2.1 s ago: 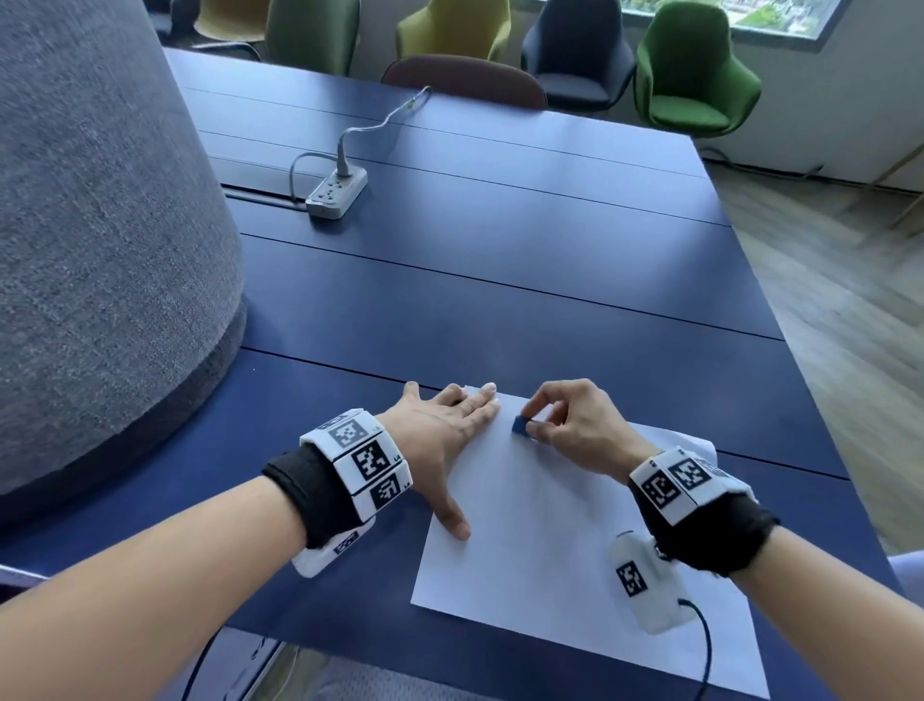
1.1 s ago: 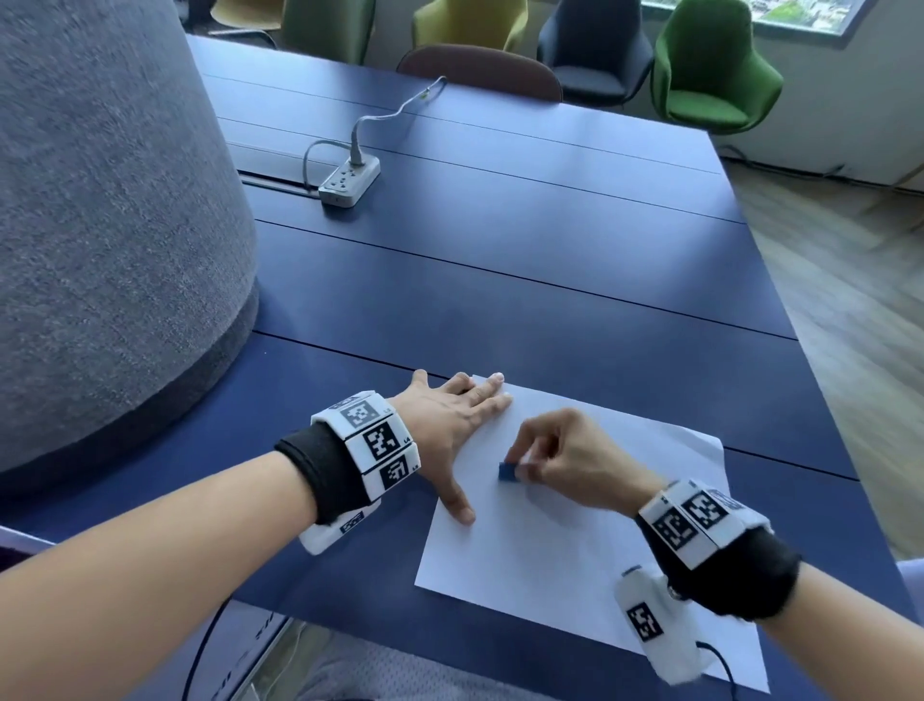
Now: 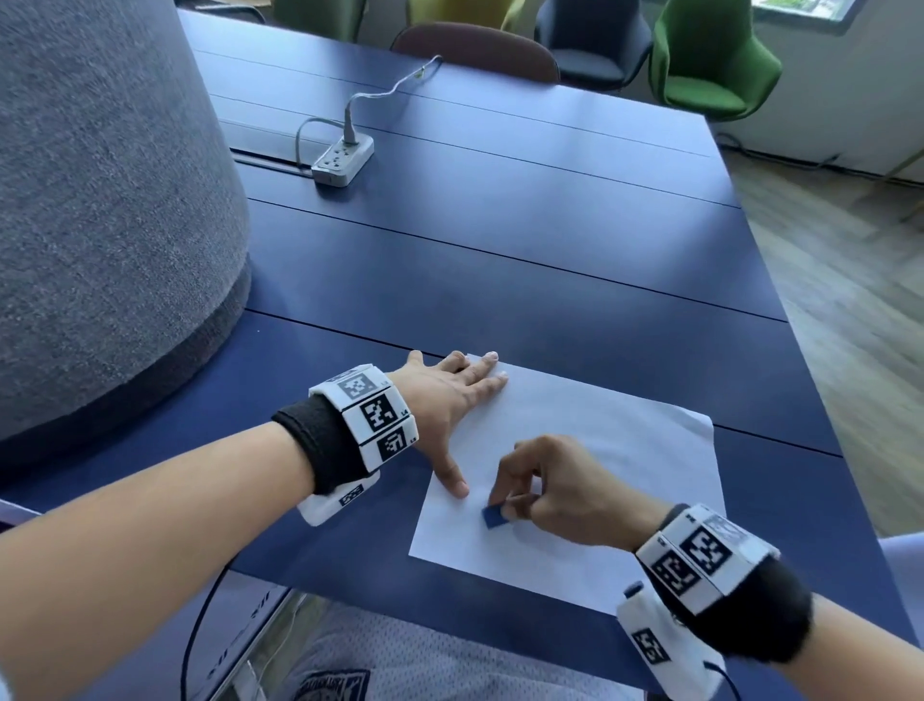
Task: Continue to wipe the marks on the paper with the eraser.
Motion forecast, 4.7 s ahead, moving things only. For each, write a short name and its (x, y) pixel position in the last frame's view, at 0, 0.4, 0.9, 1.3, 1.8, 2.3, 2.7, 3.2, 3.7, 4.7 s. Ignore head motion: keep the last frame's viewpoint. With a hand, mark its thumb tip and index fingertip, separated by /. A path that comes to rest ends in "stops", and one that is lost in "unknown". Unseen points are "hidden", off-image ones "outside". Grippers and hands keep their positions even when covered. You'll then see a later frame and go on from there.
small blue eraser: (494, 516) (488, 520) (503, 513) (507, 433) (513, 435) (501, 481) (514, 471) (521, 431) (520, 486) (503, 516)
right hand: (511, 512)/(491, 510) (502, 518)/(487, 516) (518, 506)/(503, 507) (520, 434)/(508, 433) (523, 435)/(514, 433) (514, 476)/(500, 476) (526, 465)/(512, 464) (527, 429)/(516, 418) (532, 483)/(514, 480) (524, 505)/(500, 509)

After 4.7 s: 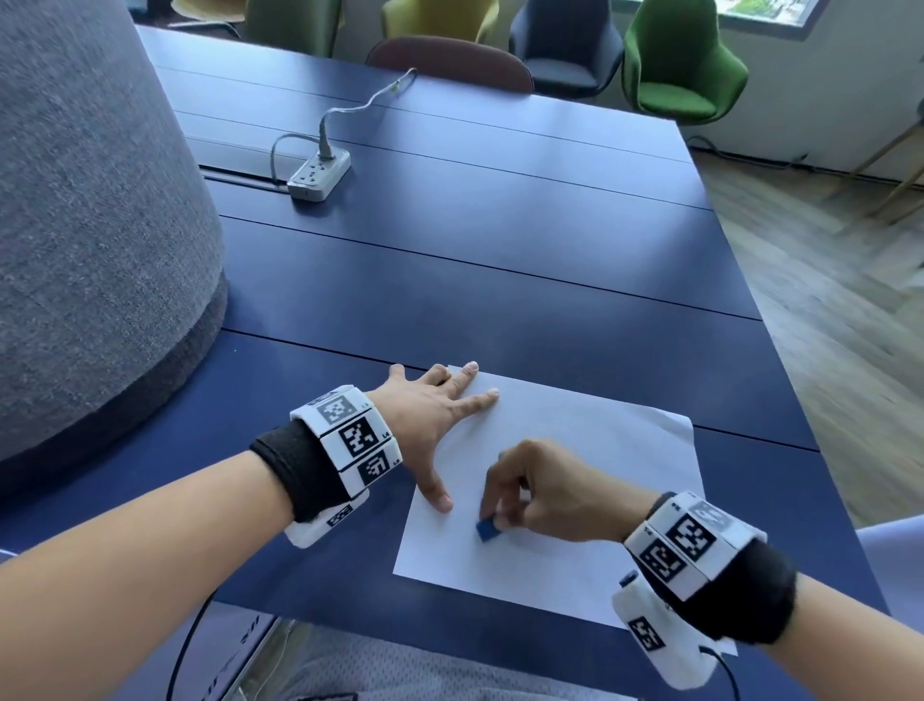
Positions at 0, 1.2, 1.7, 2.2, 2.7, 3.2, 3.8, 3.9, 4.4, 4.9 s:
small blue eraser: (488, 529) (503, 512) (511, 428) (509, 387) (509, 447) (514, 427) (502, 469) (503, 479) (495, 493) (511, 537)
right hand: (508, 516)/(484, 522) (518, 505)/(497, 506) (516, 428)/(510, 423) (513, 389)/(510, 386) (515, 446)/(506, 443) (524, 428)/(516, 426) (515, 468)/(501, 466) (518, 480)/(504, 478) (505, 486)/(491, 487) (525, 534)/(513, 535)

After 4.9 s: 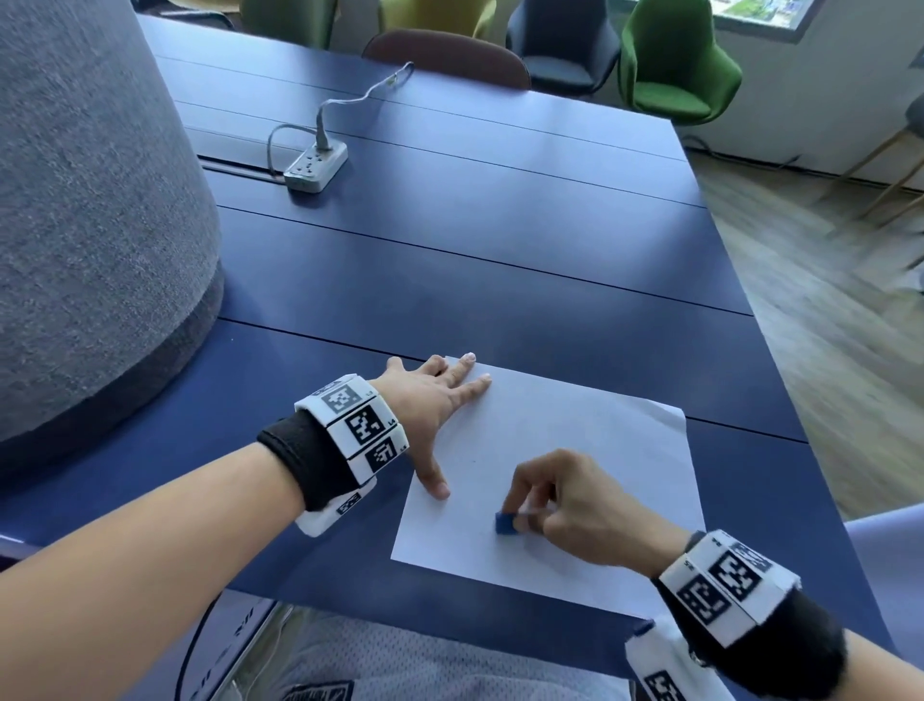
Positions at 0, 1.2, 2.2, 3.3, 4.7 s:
small blue eraser: (507, 523) (514, 478) (521, 391) (517, 465) (513, 498)
right hand: (520, 520)/(508, 521) (521, 476)/(512, 474) (528, 389)/(524, 387) (528, 462)/(518, 462) (530, 494)/(515, 496)

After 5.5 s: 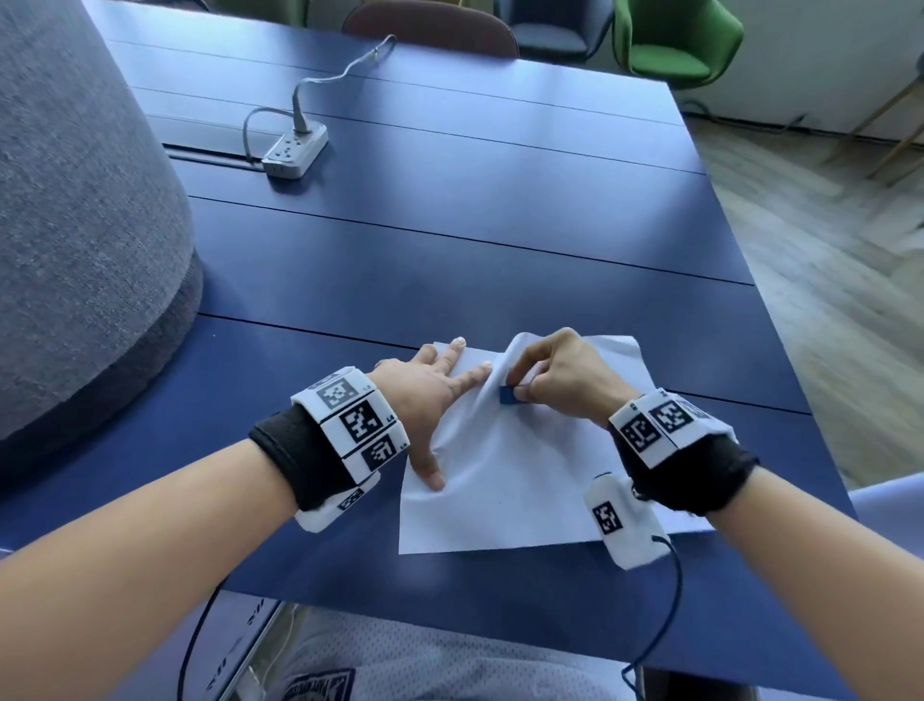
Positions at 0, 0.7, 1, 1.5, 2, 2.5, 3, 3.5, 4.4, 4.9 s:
small blue eraser: (510, 395) (530, 380) (523, 409) (515, 370) (518, 427) (527, 414) (527, 428) (529, 490) (541, 531) (518, 432)
left hand: (430, 486)/(487, 361) (462, 493)/(495, 364) (457, 494)/(505, 363) (458, 497)/(499, 357) (455, 497)/(504, 363) (456, 497)/(510, 367) (456, 498)/(514, 370) (456, 498)/(514, 370) (456, 497)/(512, 371) (456, 497)/(502, 354)
right hand: (515, 393)/(508, 389) (529, 379)/(527, 374) (531, 406)/(518, 407) (523, 370)/(512, 366) (525, 422)/(514, 419) (538, 414)/(524, 412) (541, 426)/(524, 423) (540, 483)/(519, 482) (553, 523)/(530, 524) (531, 428)/(513, 423)

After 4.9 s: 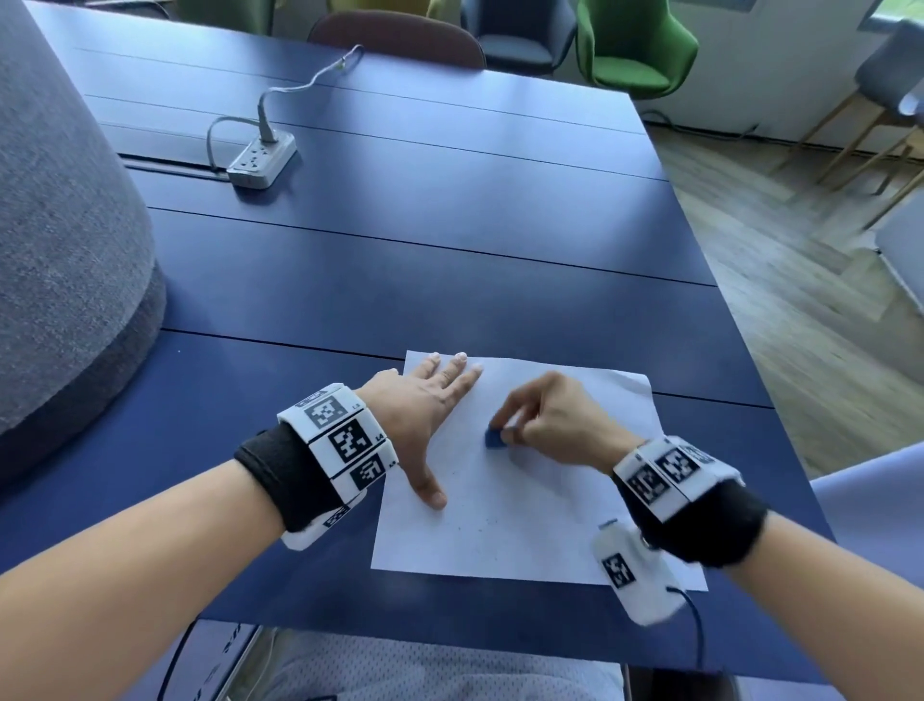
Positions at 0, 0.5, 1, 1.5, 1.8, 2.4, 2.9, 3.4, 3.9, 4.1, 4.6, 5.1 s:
small blue eraser: (495, 438) (499, 384) (509, 397) (504, 372) (506, 376) (515, 405) (513, 416) (514, 401) (524, 419) (521, 416) (516, 467) (517, 474)
left hand: (435, 507)/(477, 361) (435, 505)/(476, 366) (436, 506)/(477, 367) (434, 507)/(481, 369) (435, 507)/(482, 369) (434, 507)/(485, 371) (434, 506)/(490, 373) (434, 507)/(496, 374) stops
right hand: (507, 433)/(490, 429) (503, 380)/(495, 376) (515, 395)/(506, 392) (510, 368)/(502, 367) (511, 371)/(501, 370) (526, 400)/(516, 400) (524, 415)/(511, 414) (523, 397)/(510, 396) (536, 420)/(522, 419) (537, 414)/(518, 416) (533, 464)/(513, 466) (535, 470)/(514, 471)

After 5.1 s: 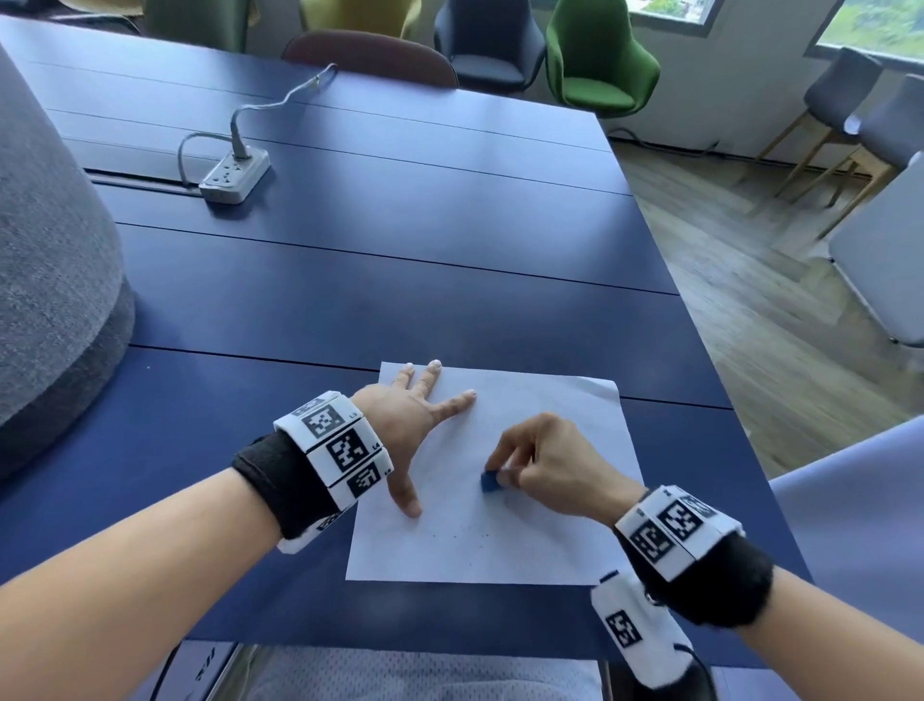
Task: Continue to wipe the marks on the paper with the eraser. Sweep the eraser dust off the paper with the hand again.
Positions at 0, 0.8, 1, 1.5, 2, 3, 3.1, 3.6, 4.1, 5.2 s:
small blue eraser: (491, 480) (477, 434) (484, 409) (492, 494) (559, 498) (585, 519) stops
left hand: (410, 517)/(473, 386) (409, 516)/(475, 386) (408, 516)/(468, 380) (409, 515)/(465, 379) (410, 517)/(460, 380) (468, 545)/(426, 490) (431, 520)/(377, 476) (426, 529)/(374, 468) (444, 598)/(408, 515) (478, 538)/(445, 480)
right hand: (508, 475)/(488, 477) (484, 430)/(474, 429) (490, 409)/(479, 407) (503, 488)/(487, 492) (568, 498)/(560, 497) (586, 524)/(578, 525) (585, 525)/(581, 528) (584, 528)/(579, 531) stops

